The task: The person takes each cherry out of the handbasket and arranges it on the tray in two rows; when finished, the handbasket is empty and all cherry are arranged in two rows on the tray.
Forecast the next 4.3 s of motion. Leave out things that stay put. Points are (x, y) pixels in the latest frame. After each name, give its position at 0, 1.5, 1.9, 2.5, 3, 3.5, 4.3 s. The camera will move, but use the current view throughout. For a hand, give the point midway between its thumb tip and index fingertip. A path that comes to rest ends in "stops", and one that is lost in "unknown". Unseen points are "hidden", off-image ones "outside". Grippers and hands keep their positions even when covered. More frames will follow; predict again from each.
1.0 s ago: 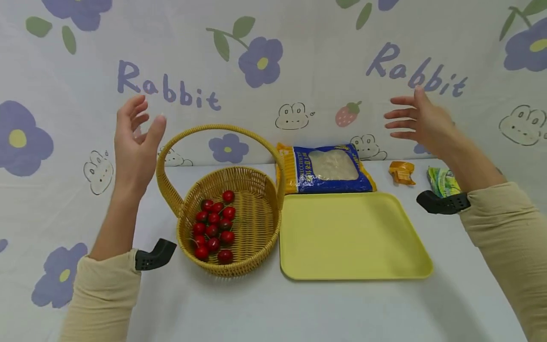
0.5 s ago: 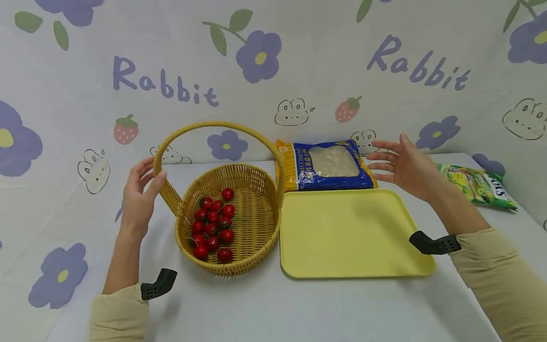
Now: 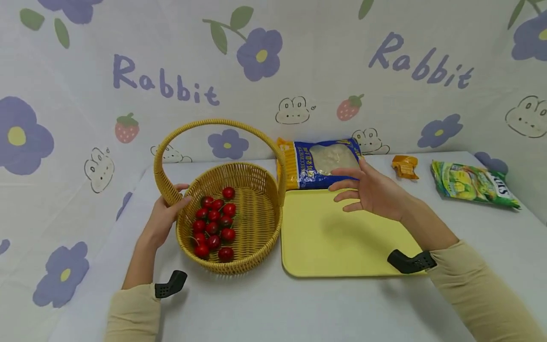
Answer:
dark red cherry: (226, 254) (226, 254) (226, 254) (225, 252) (225, 250) (237, 232) (293, 216)
right hand: (343, 168) (234, 216) (229, 236) (224, 252) (227, 241) (241, 225) (294, 212)

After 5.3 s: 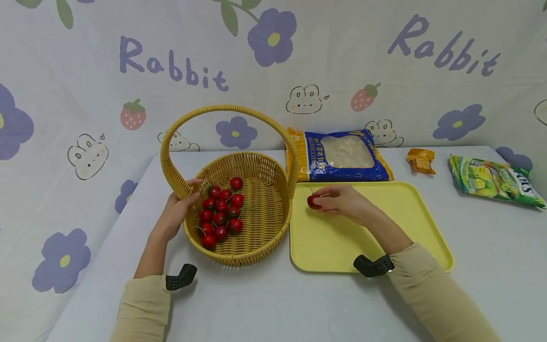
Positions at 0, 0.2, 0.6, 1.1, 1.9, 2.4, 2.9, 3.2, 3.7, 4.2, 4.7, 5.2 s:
right hand: (316, 196) (312, 197) (308, 198) (308, 198) (309, 197) (318, 188) (321, 186) (302, 193) (266, 197) (247, 202) (241, 213) (238, 226)

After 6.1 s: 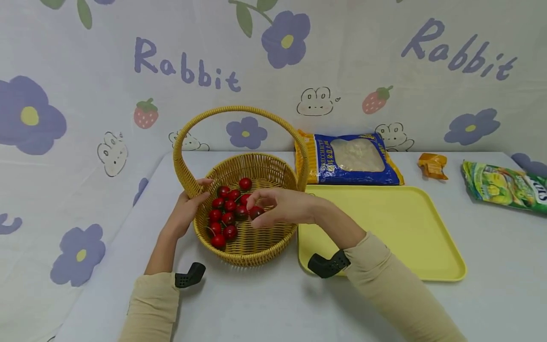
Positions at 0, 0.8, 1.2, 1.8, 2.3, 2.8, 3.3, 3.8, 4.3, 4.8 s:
red cherry: (256, 213) (299, 206) (323, 196) (334, 188) (336, 200) (334, 206) stops
right hand: (257, 213) (301, 199) (321, 190) (334, 185) (334, 195) (332, 201) (331, 201) (331, 201) (336, 195) (345, 178)

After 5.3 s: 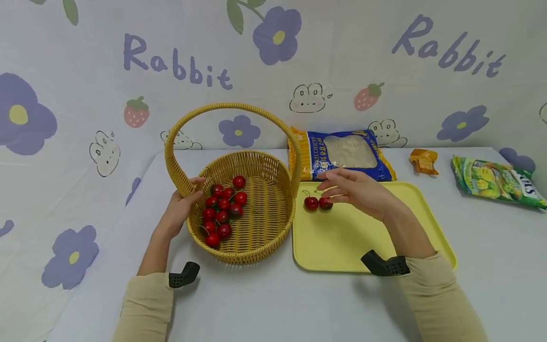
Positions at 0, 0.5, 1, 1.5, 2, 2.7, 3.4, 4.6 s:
red cherry with dark patch: (236, 209) (236, 209) (236, 209) (236, 209) (236, 209) (236, 218) (235, 220) (239, 210)
right hand: (322, 176) (287, 189) (256, 188) (247, 187) (241, 196) (244, 199) (247, 214) (245, 207)

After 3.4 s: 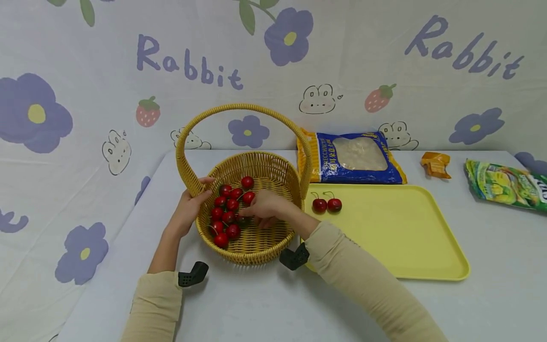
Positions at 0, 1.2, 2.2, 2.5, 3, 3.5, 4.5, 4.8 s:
red cherry with dark patch: (244, 220) (248, 211) (285, 212) (312, 203) (345, 195) (351, 200) (349, 205) (349, 205)
right hand: (255, 215) (254, 207) (289, 207) (313, 200) (343, 190) (349, 194) stops

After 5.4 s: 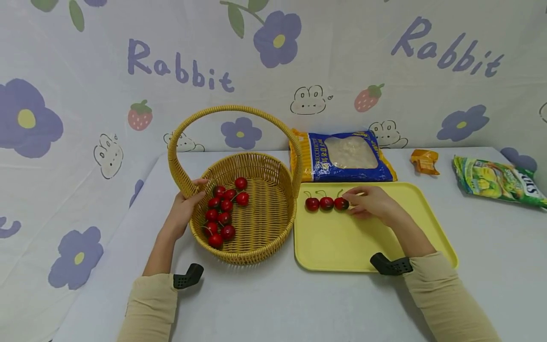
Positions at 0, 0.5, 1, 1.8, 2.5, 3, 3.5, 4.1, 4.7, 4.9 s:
red cherry: (242, 199) (242, 199) (242, 199) (242, 199) (242, 199) (242, 199) (238, 207) (234, 217) (240, 212) (242, 206)
right hand: (343, 192) (344, 178) (304, 187) (260, 183) (254, 179) (249, 185) (245, 196) (240, 211) (244, 208) (246, 203)

